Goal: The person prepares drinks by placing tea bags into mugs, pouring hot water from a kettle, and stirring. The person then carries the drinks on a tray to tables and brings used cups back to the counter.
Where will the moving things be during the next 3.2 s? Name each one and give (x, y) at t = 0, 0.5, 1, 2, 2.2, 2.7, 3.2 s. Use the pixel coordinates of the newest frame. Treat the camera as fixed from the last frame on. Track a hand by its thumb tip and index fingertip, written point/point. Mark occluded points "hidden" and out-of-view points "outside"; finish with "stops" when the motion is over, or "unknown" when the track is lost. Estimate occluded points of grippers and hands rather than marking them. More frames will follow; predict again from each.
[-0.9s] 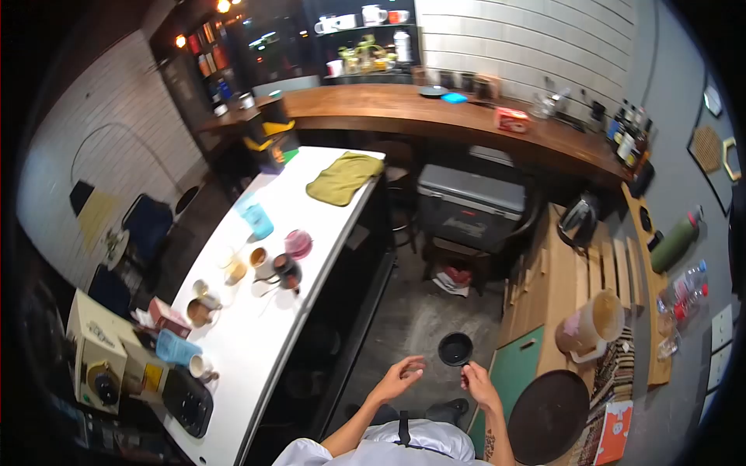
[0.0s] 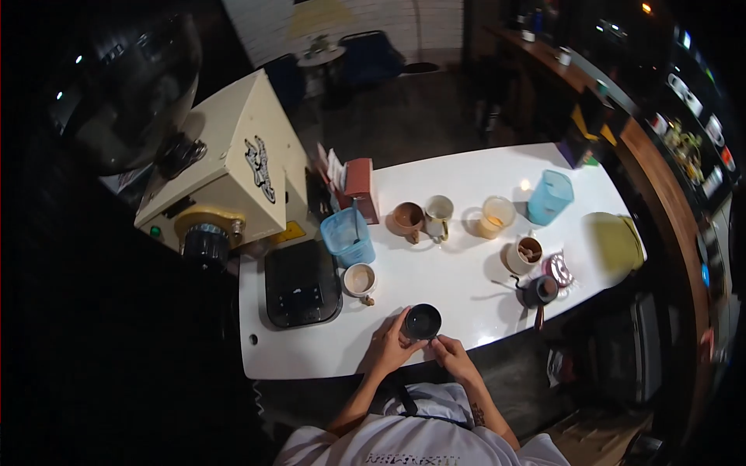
black mug: (422, 322) (406, 300) (397, 292) (382, 290) (380, 290) (379, 289) (380, 301)
cream ceramic mug: (359, 281) (359, 281) (361, 277) (348, 256) (351, 244) stops
blue plastic container with spoon: (347, 236) (347, 236) (347, 236) (347, 236) (347, 236) (345, 229) (393, 247)
left hand: (426, 344)/(408, 306) (386, 321)/(358, 302) (372, 292)/(342, 274) (351, 284)/(335, 260) (355, 259)/(321, 235) (365, 231)/(316, 215) (401, 267)/(365, 222)
right hand: (434, 340)/(428, 350) (424, 313)/(422, 321) (413, 303)/(412, 309) (401, 300)/(403, 304) (399, 300)/(402, 304) (402, 302)/(403, 302) (395, 308)/(400, 304)

